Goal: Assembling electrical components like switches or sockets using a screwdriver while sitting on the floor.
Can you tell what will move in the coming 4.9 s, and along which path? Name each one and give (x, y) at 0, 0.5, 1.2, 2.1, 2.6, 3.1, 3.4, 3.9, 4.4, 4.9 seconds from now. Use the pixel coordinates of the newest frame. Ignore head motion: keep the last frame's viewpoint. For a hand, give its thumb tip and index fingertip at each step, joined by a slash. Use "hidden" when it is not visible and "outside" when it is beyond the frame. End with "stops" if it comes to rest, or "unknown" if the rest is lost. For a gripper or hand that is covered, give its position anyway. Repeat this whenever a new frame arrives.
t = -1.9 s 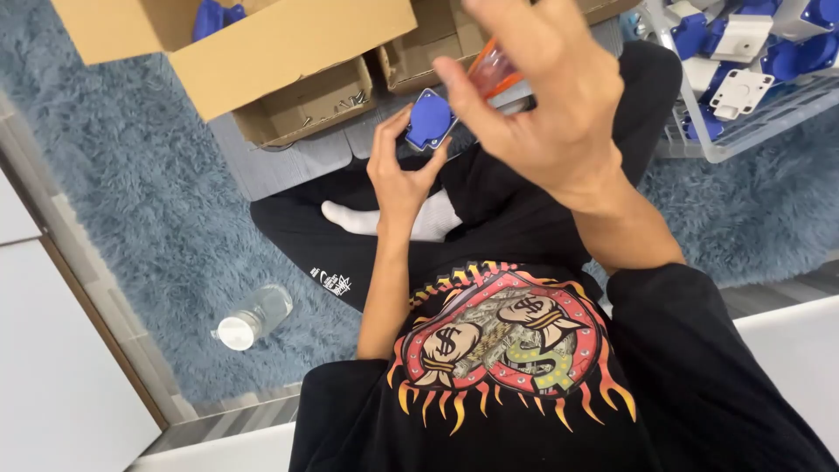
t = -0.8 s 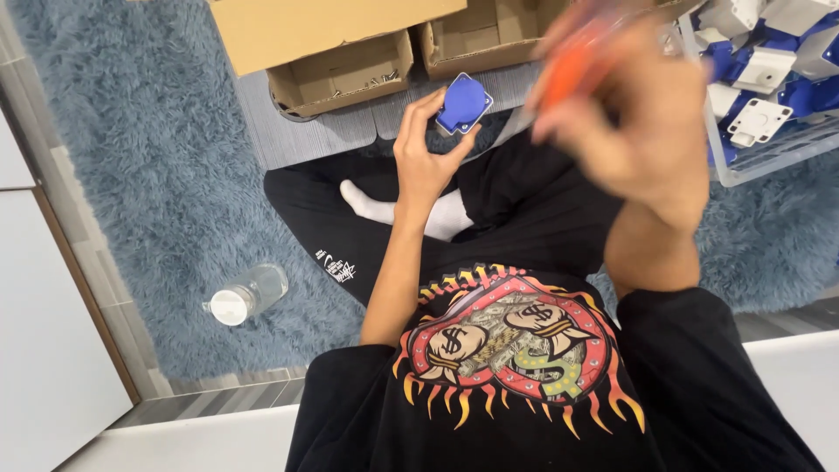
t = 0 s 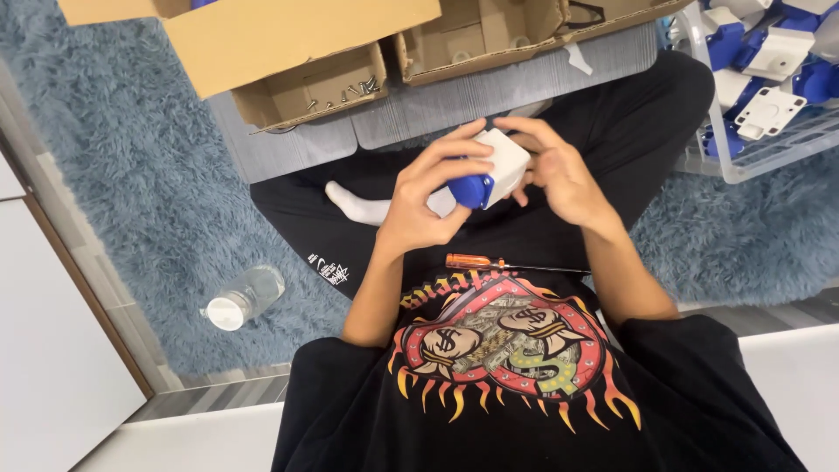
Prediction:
assembled blue and white socket: (489, 170) (494, 164) (502, 173) (474, 178) (466, 180) (466, 189) (472, 186) (471, 187) (478, 172) (495, 193)
left hand: (480, 190)/(494, 170) (445, 165)/(459, 136) (496, 207)/(492, 155) (493, 225)/(454, 135) (470, 212)/(443, 144) (454, 219)/(441, 141) (473, 213)/(454, 157) (443, 206)/(438, 143) (482, 206)/(476, 174) (463, 179)/(477, 146)
right hand: (546, 154)/(505, 122) (507, 191)/(521, 131) (508, 190)/(508, 128) (484, 199)/(481, 139) (483, 222)/(481, 133) (483, 218)/(478, 179) (499, 227)/(480, 141) (483, 211)/(473, 187) (497, 192)/(488, 129) (498, 222)/(504, 161)

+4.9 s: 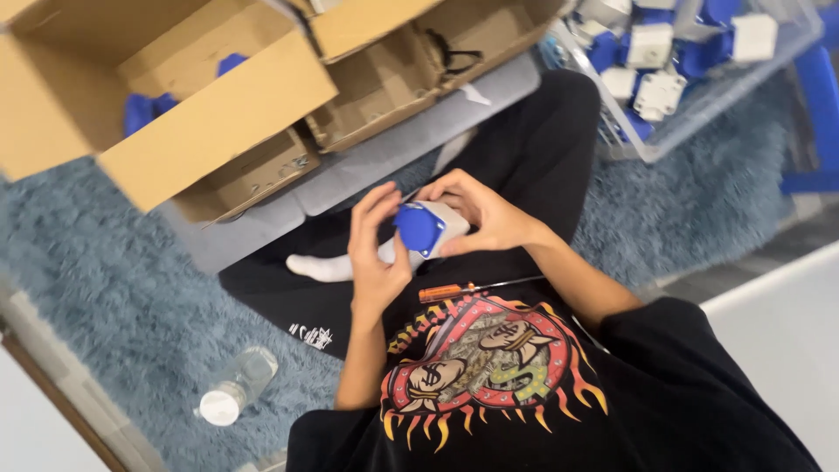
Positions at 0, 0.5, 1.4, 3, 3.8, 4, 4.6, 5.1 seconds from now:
assembled blue and white socket: (430, 228) (464, 198) hidden hidden hidden hidden hidden hidden
blue socket cover with black terminal core: hidden hidden hidden hidden (342, 209) (347, 188) (357, 174) (350, 174)
left hand: (397, 224)/(397, 193) (428, 231)/(419, 211) (292, 206)/(280, 194) unknown
right hand: (442, 253)/(432, 198) (458, 234)/(451, 168) (595, 28)/(617, 10) (596, 30)/(598, 29) (479, 47)/(497, 34) (479, 35)/(489, 33) (540, 39)/(542, 41) (433, 164)/(447, 147)

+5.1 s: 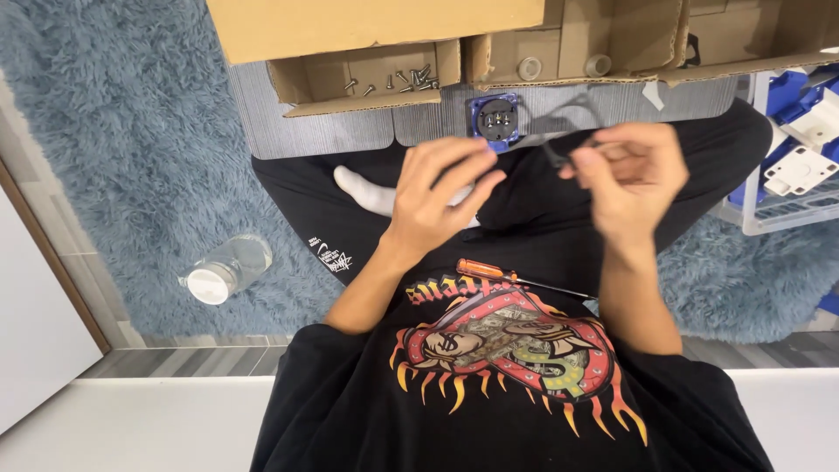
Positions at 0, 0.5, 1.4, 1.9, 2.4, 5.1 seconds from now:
blue socket cover with black terminal core: (496, 122) (496, 122) (500, 114) (501, 117) (502, 121) (449, 181)
black rubber gasket: (572, 131) (506, 153) (503, 119) (500, 117) (502, 121) (451, 180)
left hand: (500, 169)/(492, 154) (481, 152)/(494, 161) (477, 126)/(493, 131) (476, 130)/(491, 130) (482, 135)/(490, 132) (460, 211)/(422, 146)
right hand: (577, 147)/(605, 135) (523, 172)/(533, 145) (525, 121)/(524, 121) (520, 116)/(516, 116) (519, 125)/(516, 125) unknown

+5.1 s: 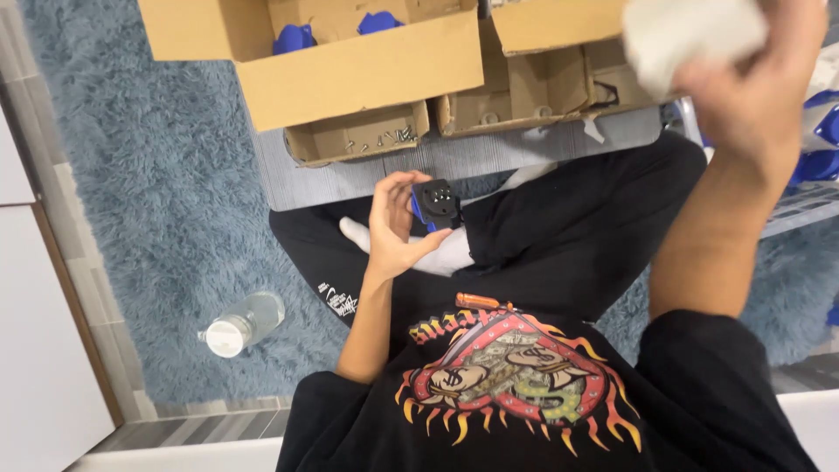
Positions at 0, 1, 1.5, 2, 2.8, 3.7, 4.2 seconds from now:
blue socket cover with black terminal core: (435, 206) (466, 208) (470, 210) (449, 223) (426, 193) (433, 212) (439, 218)
white socket housing: hidden (477, 191) (483, 196) (447, 196) (455, 184) (454, 193) (446, 195)
small white threaded cap: (489, 119) (489, 119) (489, 119) (489, 119) hidden (502, 167) (477, 197)
left hand: (448, 232)/(412, 180) (470, 235)/(471, 187) (481, 248)/(476, 188) (459, 233)/(443, 172) (429, 188)/(445, 164) (438, 214)/(440, 174) (451, 222)/(432, 175)

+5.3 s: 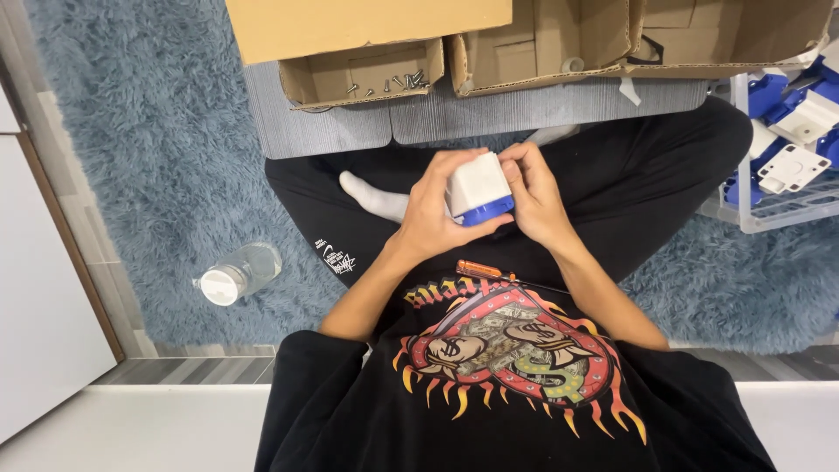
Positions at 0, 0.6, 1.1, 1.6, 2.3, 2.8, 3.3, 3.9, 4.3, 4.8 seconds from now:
orange-handled screwdriver: (510, 277) (477, 268) (532, 239) (692, 169) (567, 120) (634, 134) (644, 190) (650, 215) (611, 200) (559, 133)
blue socket cover with black terminal core: (486, 210) (457, 137) (454, 127) stops
white socket housing: (477, 182) (436, 140) (435, 131) (430, 135) (430, 135) (430, 135) (430, 135) (430, 135) (430, 135) (454, 144)
small metal screw: hidden hidden hidden hidden hidden (438, 117) (440, 191) (459, 215) (458, 208) (461, 185)
left hand: (507, 216)/(474, 150) (478, 161)/(441, 111) (469, 154)/(432, 101) (464, 164)/(412, 118) (472, 196)/(458, 188) (465, 200)/(456, 181) (428, 207)/(417, 170) (460, 215)/(461, 205) (462, 201)/(465, 191) (489, 162)/(452, 122)
right hand: (510, 158)/(500, 161) (470, 278)/(475, 260) (527, 257)/(516, 226) (746, 182)/(762, 193) (640, 80)/(592, 94) (677, 113)/(688, 131) (789, 211)/(703, 179) (797, 263)/(728, 194) (652, 206)/(805, 136) (562, 119)/(664, 50)

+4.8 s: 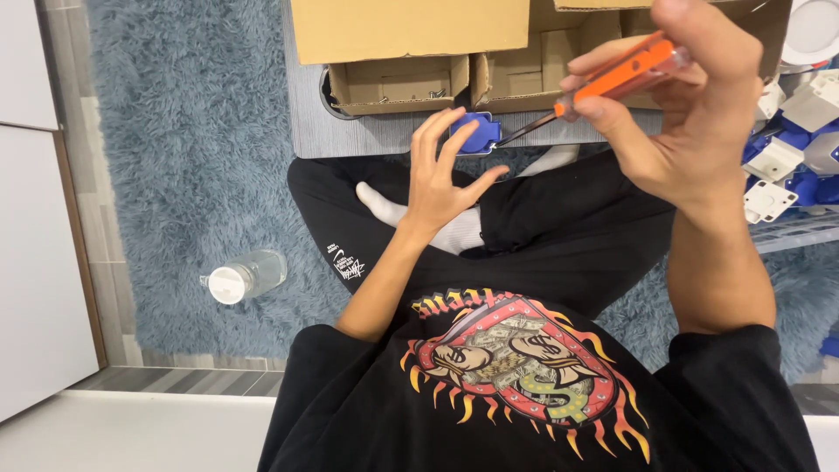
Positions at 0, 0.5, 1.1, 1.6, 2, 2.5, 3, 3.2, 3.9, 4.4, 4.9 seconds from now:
orange-handled screwdriver: (579, 100) (538, 101) (539, 100) (535, 109) (531, 111) (539, 110) (524, 99) (524, 101) (524, 114) (526, 110) (529, 127)
left hand: (504, 165)/(475, 125) (500, 149)/(478, 117) stops
right hand: (580, 97)/(664, 18) (543, 117)/(560, 24) (495, 117)/(524, 35) (540, 120)/(506, 41) (488, 124)/(495, 46) (550, 127)/(497, 52) (489, 122)/(488, 49) (474, 123)/(487, 42) (511, 131)/(489, 60) (470, 125)/(491, 48) (537, 138)/(488, 85)

